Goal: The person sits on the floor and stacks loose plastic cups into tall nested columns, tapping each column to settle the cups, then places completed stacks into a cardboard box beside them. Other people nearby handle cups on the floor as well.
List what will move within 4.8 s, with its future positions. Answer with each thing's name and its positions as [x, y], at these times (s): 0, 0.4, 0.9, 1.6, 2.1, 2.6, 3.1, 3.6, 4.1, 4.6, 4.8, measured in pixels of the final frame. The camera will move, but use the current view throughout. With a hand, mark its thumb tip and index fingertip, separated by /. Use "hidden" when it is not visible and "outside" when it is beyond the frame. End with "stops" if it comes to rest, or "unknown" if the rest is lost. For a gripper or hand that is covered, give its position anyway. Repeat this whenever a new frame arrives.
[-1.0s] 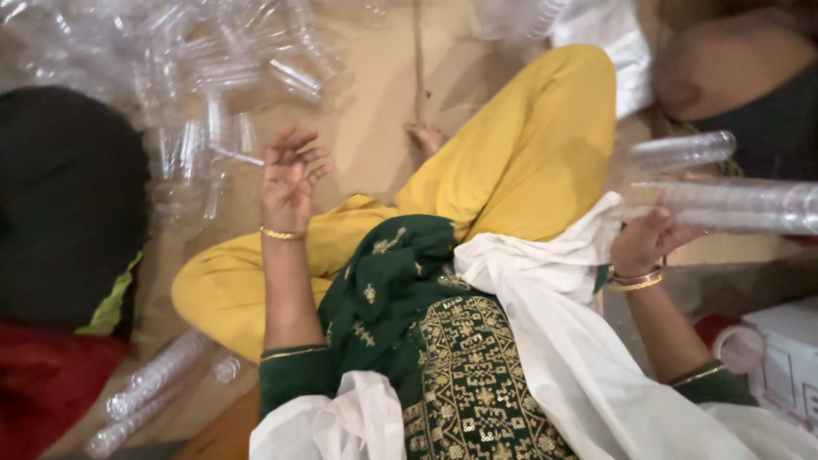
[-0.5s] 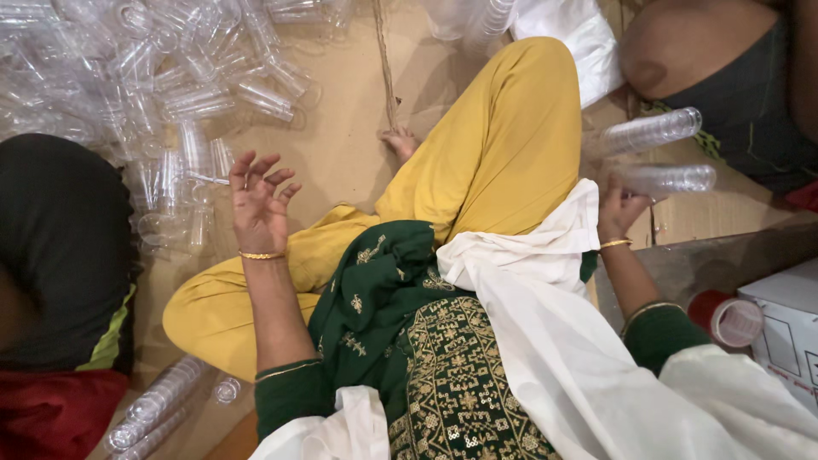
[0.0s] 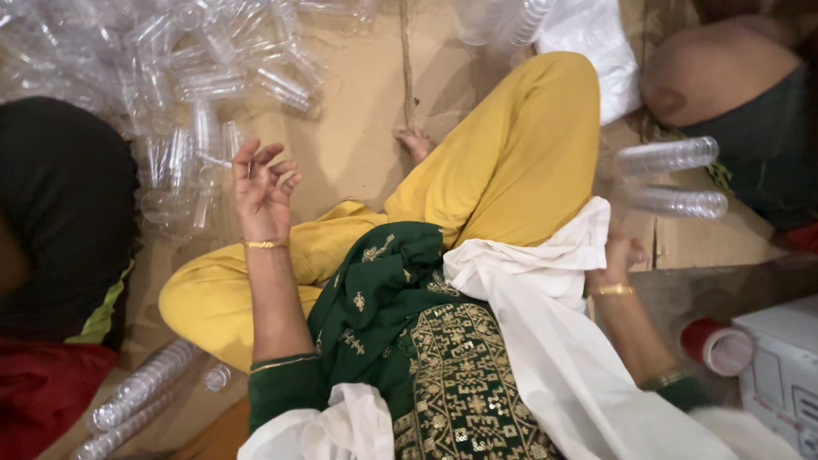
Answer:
clear plastic cup: [284, 87] [284, 87] [288, 69] [331, 91] [354, 113] [355, 82] [355, 96] [331, 106] [339, 107] [340, 114] [341, 105]
short stack of clear plastic cups: hidden hidden hidden hidden [229, 120] [225, 114] [230, 60] [304, 107] [308, 113] [311, 122] [293, 110]
left hand: [262, 175]/[253, 143] [276, 156]/[266, 143] [314, 71]/[266, 42] [335, 103]/[315, 70] [340, 104]/[329, 101] [218, 109]/[178, 84] [259, 74]/[242, 74] [337, 123]/[314, 92] [336, 128]/[321, 96] [335, 143]/[315, 97] [316, 123]/[303, 96]
right hand: [584, 214]/[622, 203] [450, 163]/[454, 133] [365, 101]/[366, 86] [365, 79]/[353, 44] [378, 126]/[352, 101] [370, 114]/[363, 76] [372, 128]/[364, 85] [357, 132]/[340, 81] [348, 142]/[337, 69] [352, 144]/[340, 82] [355, 113]/[349, 89]

